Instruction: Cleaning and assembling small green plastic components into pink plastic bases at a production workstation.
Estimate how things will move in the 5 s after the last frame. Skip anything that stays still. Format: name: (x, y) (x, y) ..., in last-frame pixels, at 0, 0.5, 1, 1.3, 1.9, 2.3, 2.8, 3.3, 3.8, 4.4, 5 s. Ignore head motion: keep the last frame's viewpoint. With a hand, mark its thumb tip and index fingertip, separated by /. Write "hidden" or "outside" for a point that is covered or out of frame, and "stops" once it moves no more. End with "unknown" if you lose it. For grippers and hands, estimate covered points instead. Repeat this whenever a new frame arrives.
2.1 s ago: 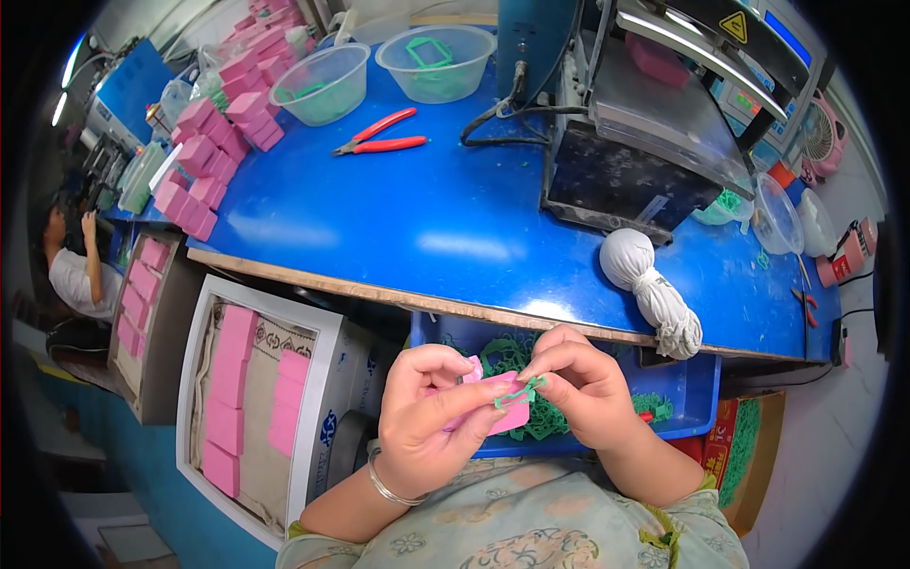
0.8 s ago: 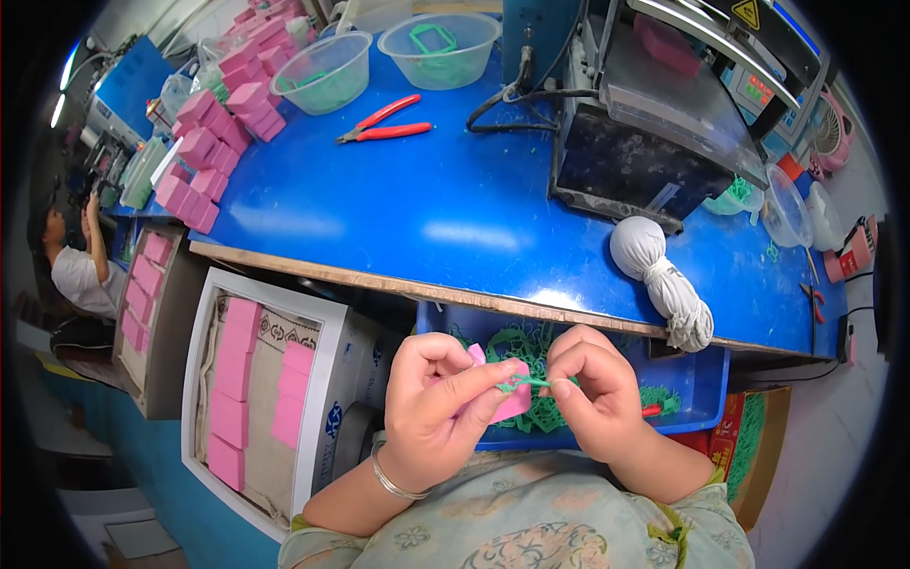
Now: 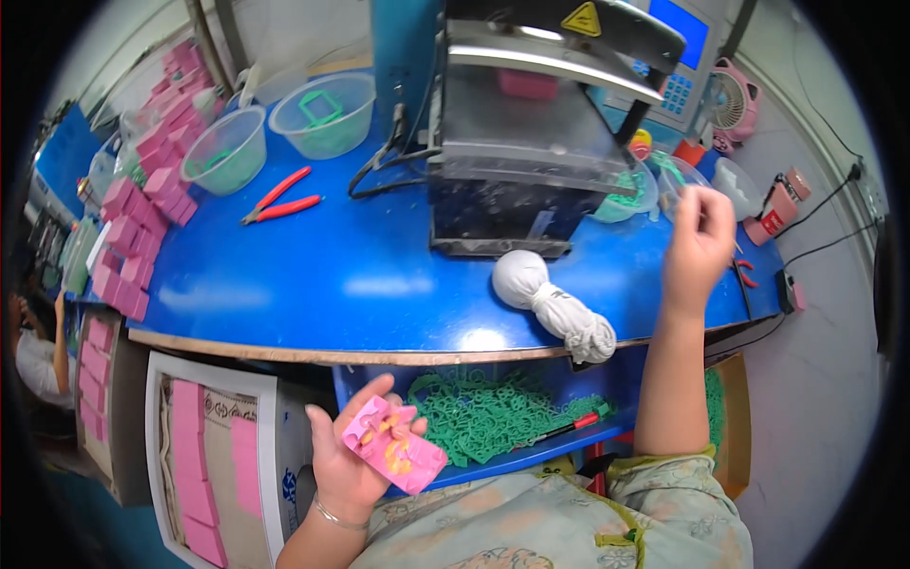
pink silicone mold with yellow cavity: (394, 445) (408, 440) (417, 446) (416, 452) (443, 452) (436, 453) (451, 445) (438, 446) stops
left hand: (298, 401)/(384, 377) (364, 388)/(429, 390) (360, 417)/(426, 397) (356, 416)/(412, 380) (419, 437)/(412, 423) (406, 415)/(415, 414) (449, 435)/(432, 413) (430, 425)/(438, 410) (433, 433)/(436, 413) stops
right hand: (685, 188)/(683, 196) (442, 516)/(444, 489) (432, 433)/(435, 419) (429, 421)/(418, 412) (448, 427)/(449, 419) (445, 441)/(445, 424) (444, 419)/(449, 406) (447, 440)/(442, 415) (447, 440)/(442, 417) (458, 429)/(447, 418) (456, 430)/(445, 417)

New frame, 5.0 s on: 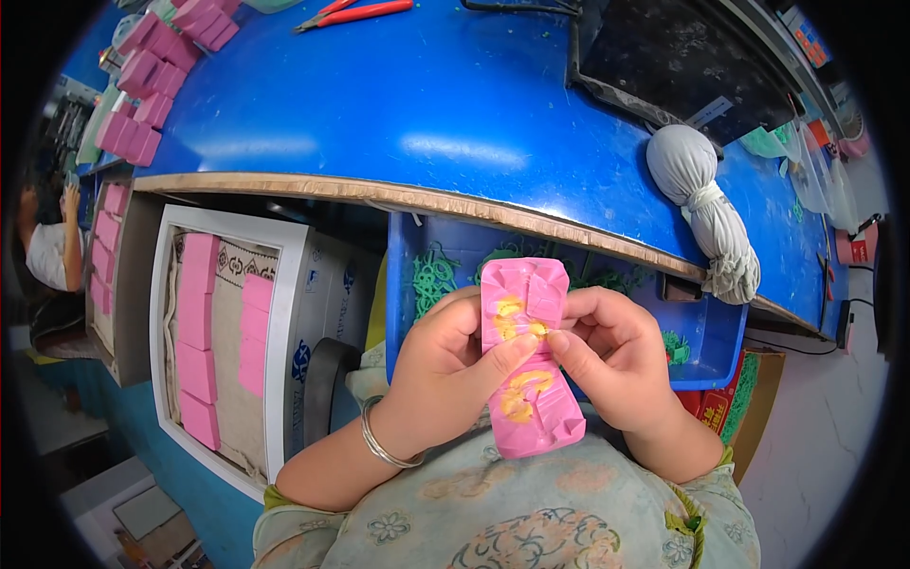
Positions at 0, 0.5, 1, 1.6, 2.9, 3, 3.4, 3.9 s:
pink silicone mold with yellow cavity: (529, 357) (536, 341) (547, 325) (489, 174) (575, 292) (568, 234) (815, 66) outside
pink silicone mold block: outside outside outside outside outside outside (511, 150) (141, 291)
clear acrylic plate: (741, 8) (741, 8) (741, 8) (738, 12) (584, 317) (582, 296) (857, 198) (753, 12)
left hand: (527, 343)/(529, 314) (523, 336)/(531, 308) (544, 336)/(545, 292) (508, 236)/(483, 118) (588, 367)/(630, 345) (583, 321)/(600, 243) (537, 191)/(503, 87) (217, 284)/(144, 257)
right hand: (555, 341)/(541, 317) (549, 323)/(544, 302) (573, 333)/(583, 295) (792, 73)/(738, 64) (582, 401)/(543, 356) (607, 396)/(570, 332) unknown

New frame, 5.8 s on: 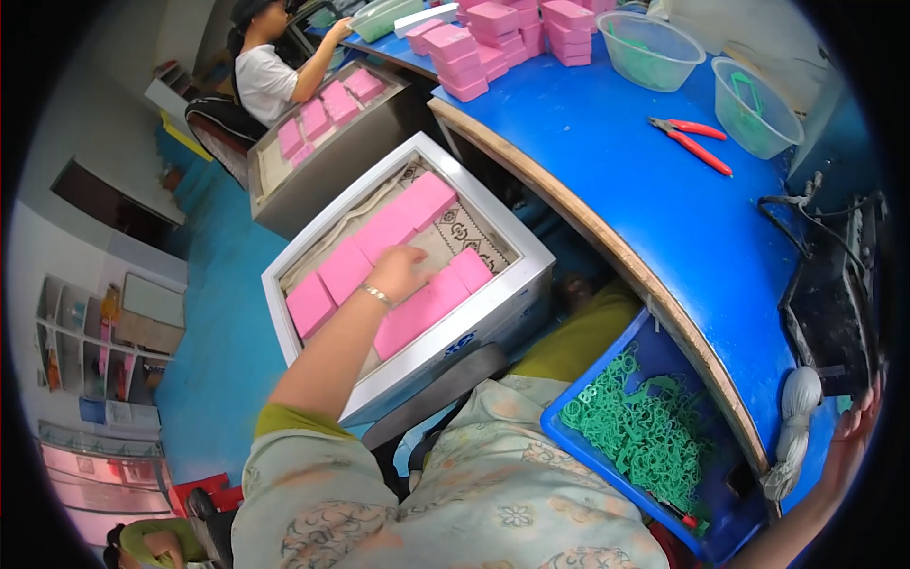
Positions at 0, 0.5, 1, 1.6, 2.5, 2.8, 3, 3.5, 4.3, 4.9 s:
second pink silicone mold with yellow cavity: (446, 290) (446, 290) (446, 290) (456, 286) (475, 277) (657, 423) (673, 425) (680, 417) (647, 452) (642, 445)
small pink silicone mold block: (471, 269) (471, 269) (462, 262) (482, 252) (500, 253) stops
small green molded piece: hidden hidden hidden hidden hidden hidden hidden (679, 414) (666, 431) hidden
left hand: (433, 279)/(421, 256) (392, 324)/(380, 307) (438, 245)/(439, 243) (466, 246)/(462, 252) (490, 299)/(472, 275) (669, 436)/(689, 389) (673, 433)/(704, 379) (662, 444)/(691, 380) (666, 370)/(701, 411) (656, 362)/(693, 395)

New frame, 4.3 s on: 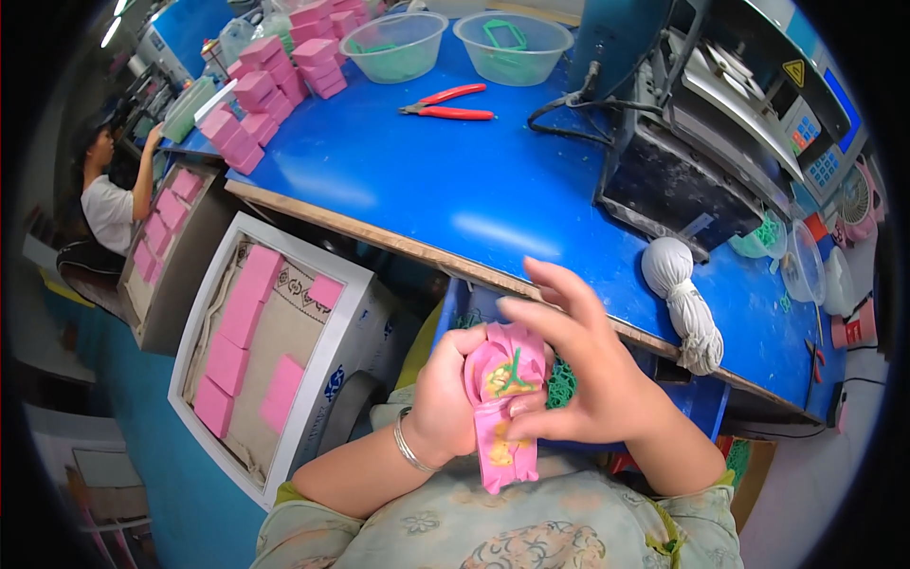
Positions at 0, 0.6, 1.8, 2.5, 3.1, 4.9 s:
second pink silicone mold with yellow cavity: (506, 403) (502, 399) (508, 390) (500, 383) (489, 374) (511, 387)
small green molded piece: (510, 376) hidden hidden (506, 350) (547, 339) (532, 366)
left hand: (477, 322)/(539, 341) (471, 320)/(526, 330) (473, 313)/(537, 336) (433, 308)/(535, 337) (444, 316)/(515, 319) (517, 371)/(530, 339)
right hand: (514, 424)/(514, 328) (502, 422)/(497, 355) (528, 373)/(529, 358) (538, 353)/(545, 324) (573, 338)/(579, 329) (546, 381)/(558, 361)

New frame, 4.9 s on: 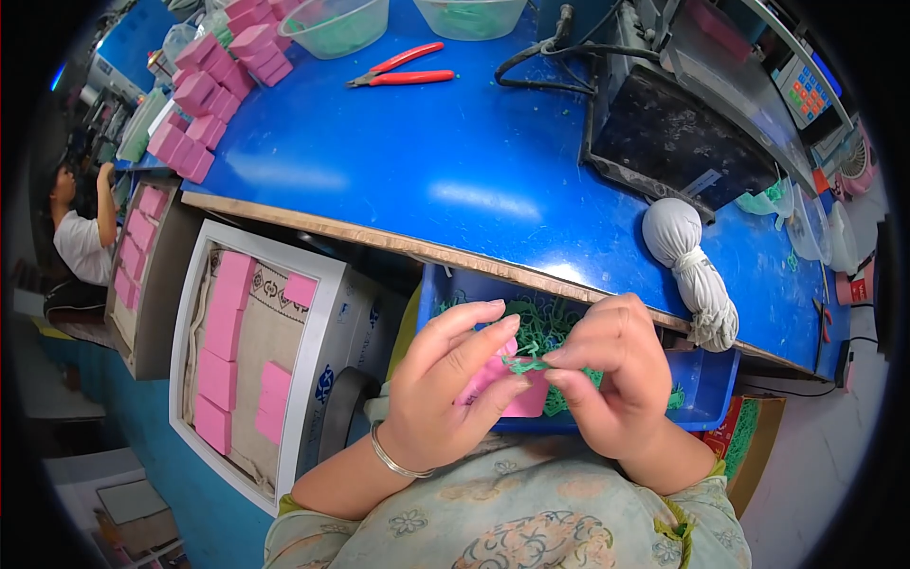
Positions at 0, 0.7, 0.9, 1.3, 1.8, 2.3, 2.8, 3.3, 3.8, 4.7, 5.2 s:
second pink silicone mold with yellow cavity: (505, 384) (507, 384) (506, 383) (503, 381) (502, 386) (494, 380) (495, 393) (494, 440) (474, 365) (504, 410) (536, 404)
small green molded piece: (525, 364) (527, 365) (525, 363) (526, 362) (526, 360) (526, 358) (558, 367) hidden hidden hidden hidden
left hand: (508, 369)/(520, 334) (500, 371)/(518, 345) (502, 375)/(518, 349) (502, 375)/(518, 349) (513, 388)/(510, 333) (495, 379)/(509, 349) (488, 374)/(487, 340) (446, 417)/(536, 382) (407, 298)/(483, 326) (448, 322)/(562, 308) (519, 373)/(512, 342)
right hand: (543, 380)/(554, 360) (553, 362)/(563, 342) (549, 361)/(555, 340) (549, 361)/(555, 340) (548, 361)/(556, 347) (553, 363)/(565, 349) (584, 374)/(601, 359) (835, 255)/(830, 244) (511, 480)/(518, 440) (530, 384)/(522, 369) (542, 371)/(558, 356)

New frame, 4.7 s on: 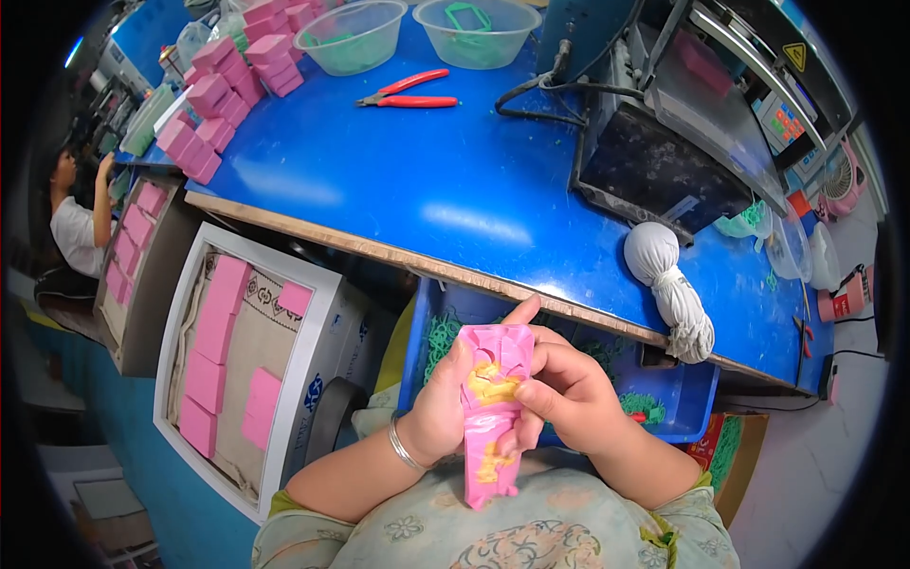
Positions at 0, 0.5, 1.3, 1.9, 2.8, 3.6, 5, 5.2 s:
pink silicone mold with yellow cavity: (702, 61) (702, 61) (702, 61) (702, 61) (702, 61) (702, 61) (702, 61) (744, 109)
second pink silicone mold with yellow cavity: (493, 413) (523, 408) (529, 401) (511, 395) (526, 384) (532, 369) (500, 258) (485, 246)
clear acrylic plate: (708, 121) (708, 121) (708, 121) (708, 121) (708, 121) (708, 121) (711, 121) (728, 189)
left hand: (446, 326)/(548, 321) (508, 378)/(502, 350) (526, 397)/(512, 369) (510, 370)/(517, 351) (515, 371)/(515, 353) (511, 371)/(516, 341) (499, 299)/(492, 202) (502, 311)/(485, 197)
right hand: (518, 389)/(510, 376) (529, 378)/(544, 365) (539, 364)/(545, 368) (528, 385)/(528, 344) (538, 368)/(527, 338) (543, 367)/(538, 347) (760, 161)/(714, 158) (757, 291)/(707, 271)

